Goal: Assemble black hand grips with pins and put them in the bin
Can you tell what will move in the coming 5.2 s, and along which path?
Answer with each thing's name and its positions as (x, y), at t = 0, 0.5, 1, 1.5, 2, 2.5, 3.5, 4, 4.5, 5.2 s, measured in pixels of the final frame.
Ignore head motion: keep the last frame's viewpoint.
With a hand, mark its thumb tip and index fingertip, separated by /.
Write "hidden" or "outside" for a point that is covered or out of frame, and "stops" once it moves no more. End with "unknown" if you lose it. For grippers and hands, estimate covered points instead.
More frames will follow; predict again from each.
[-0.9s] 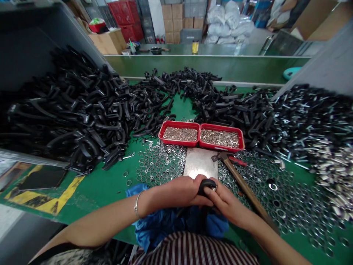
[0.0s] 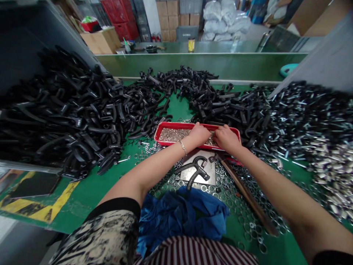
wooden-handled hammer: (242, 188) (242, 188) (242, 188) (242, 188) (240, 192) (240, 189) (226, 212) stops
red-handled screwdriver: (235, 161) (235, 161) (235, 161) (235, 161) (235, 161) (235, 161) (249, 153) (210, 150) (209, 149) (232, 150)
left hand: (208, 135)/(206, 137) (207, 133)/(208, 135) (192, 155)/(191, 154) (197, 163)/(196, 165) (199, 164)/(197, 166) (200, 180)/(200, 166) (196, 176)/(195, 162) (196, 176)/(194, 162) unknown
right hand: (214, 137)/(215, 137) (223, 141)/(220, 140) (211, 161)/(210, 162) (209, 160)/(207, 162) (226, 169)/(232, 166) (229, 175)/(227, 172) (246, 160)/(251, 161) (203, 154)/(206, 154) (202, 153)/(205, 153) (225, 155)/(225, 152)

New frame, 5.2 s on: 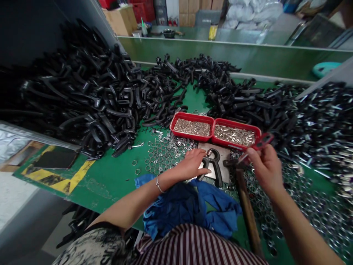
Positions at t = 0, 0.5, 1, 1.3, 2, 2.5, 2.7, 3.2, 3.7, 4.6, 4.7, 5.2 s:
wooden-handled hammer: (247, 206) (247, 206) (247, 206) (247, 206) (247, 206) (247, 206) (251, 209) (268, 207) (267, 196) (257, 191) stops
red-handled screwdriver: (257, 147) (221, 147) (229, 151) (235, 154) (248, 161) stops
right hand: (249, 152)/(247, 149) (219, 137)/(219, 139) (200, 129)/(202, 128) (201, 126)/(201, 126) (214, 160)/(214, 160) (221, 166)/(215, 160) (239, 177)/(235, 169) (246, 185)/(247, 178) (245, 183)/(242, 180) (240, 175)/(242, 184) (242, 176)/(244, 185) (242, 176)/(241, 183)

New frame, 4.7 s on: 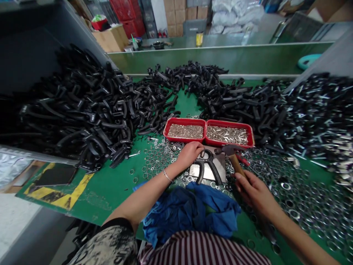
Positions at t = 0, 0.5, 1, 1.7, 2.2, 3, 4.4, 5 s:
black hand grip: (207, 164) (208, 165) (212, 168) (208, 169) (140, 178) (110, 194) stops
wooden-handled hammer: (248, 188) (249, 190) (241, 169) (245, 182) (255, 187) (271, 195) stops
left hand: (204, 148)/(205, 149) (205, 152)/(204, 152) (209, 171)/(207, 165) (208, 173)/(198, 168) (133, 185)/(132, 181) (123, 160)/(123, 155) unknown
right hand: (235, 175)/(238, 184) (235, 175)/(235, 182) (228, 163)/(231, 167) (235, 178)/(236, 181) (219, 177)/(215, 159) (164, 162)/(162, 162) (124, 161)/(118, 152) (174, 178)/(166, 170)

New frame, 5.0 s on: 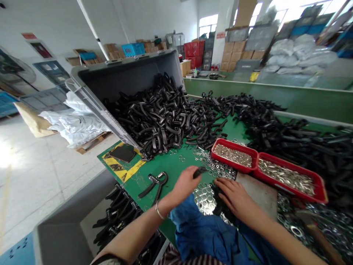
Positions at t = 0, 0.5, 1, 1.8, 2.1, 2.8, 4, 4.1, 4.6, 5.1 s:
black curved grip handle: (199, 172) (202, 168) (215, 165) (254, 185) (248, 184) (252, 195) (223, 209) (205, 196) (217, 179) (252, 197)
black grip handle with pivot: (219, 194) (245, 209) (251, 209) stops
silver metal spring: hidden hidden hidden (311, 196) (271, 192) (272, 195) (223, 191) (203, 177) (219, 170) (249, 183)
left hand: (200, 176)/(201, 177) (200, 167)/(202, 169) (223, 171)/(217, 167) (267, 195)/(259, 190) (261, 191)/(255, 189) (254, 202)/(256, 192) (230, 196)/(229, 200) (210, 184)/(211, 190) (227, 171)/(229, 175) (260, 187)/(259, 189)
right hand: (218, 196)/(211, 184) (260, 228)/(246, 213) unknown

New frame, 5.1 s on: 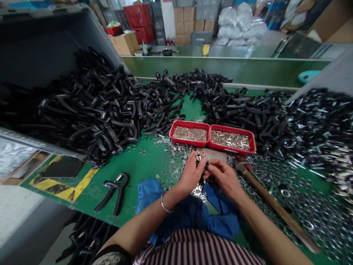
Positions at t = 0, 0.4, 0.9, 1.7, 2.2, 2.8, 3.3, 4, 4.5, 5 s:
black curved grip handle: (202, 169) (208, 182) (200, 165) (206, 171) (208, 170) (202, 172) (202, 175) (184, 161) (197, 161) (206, 161)
silver metal spring: (199, 157) (212, 174) (196, 148) (202, 150) (207, 153) (198, 159) (198, 164) (179, 151) hidden hidden
screw with black knob: hidden hidden (292, 159) (226, 165) (219, 168) (209, 172) (206, 175) hidden hidden hidden
left hand: (206, 158)/(207, 160) (220, 176)/(220, 177) (205, 151)/(206, 155) (212, 152)/(213, 158) (216, 158)/(216, 161) (205, 162)/(205, 164) (205, 166)/(206, 167) (186, 152)/(189, 154) (218, 162)/(216, 160) (220, 136)/(220, 138)
right hand: (210, 166)/(209, 165) (218, 177)/(216, 178) (291, 163)/(289, 160) (228, 170)/(231, 166) (221, 173)/(223, 172) (210, 176)/(211, 181) (208, 175)/(207, 187) (200, 164)/(199, 161) (267, 170)/(262, 168) (215, 182)/(208, 179)

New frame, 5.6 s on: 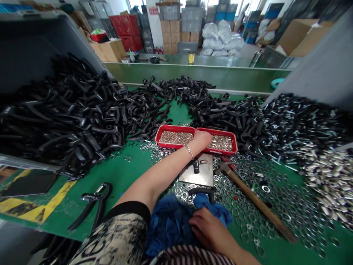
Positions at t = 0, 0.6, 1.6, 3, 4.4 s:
wooden-handled hammer: (255, 199) (255, 199) (243, 187) (214, 172) (214, 172)
black curved grip handle: (194, 165) (194, 165) (196, 166) (207, 172) (203, 180)
black grip handle with pivot: (202, 191) (213, 199) (203, 191) (209, 189) (208, 190)
left hand: (207, 137)/(207, 139) (214, 191)/(216, 188) (197, 157)/(196, 159) (211, 186)/(200, 158) (133, 134)/(133, 126)
right hand: (196, 225)/(188, 222) (215, 191)/(214, 200) (228, 180)/(227, 177) (208, 166)/(200, 168) (203, 166)/(198, 164)

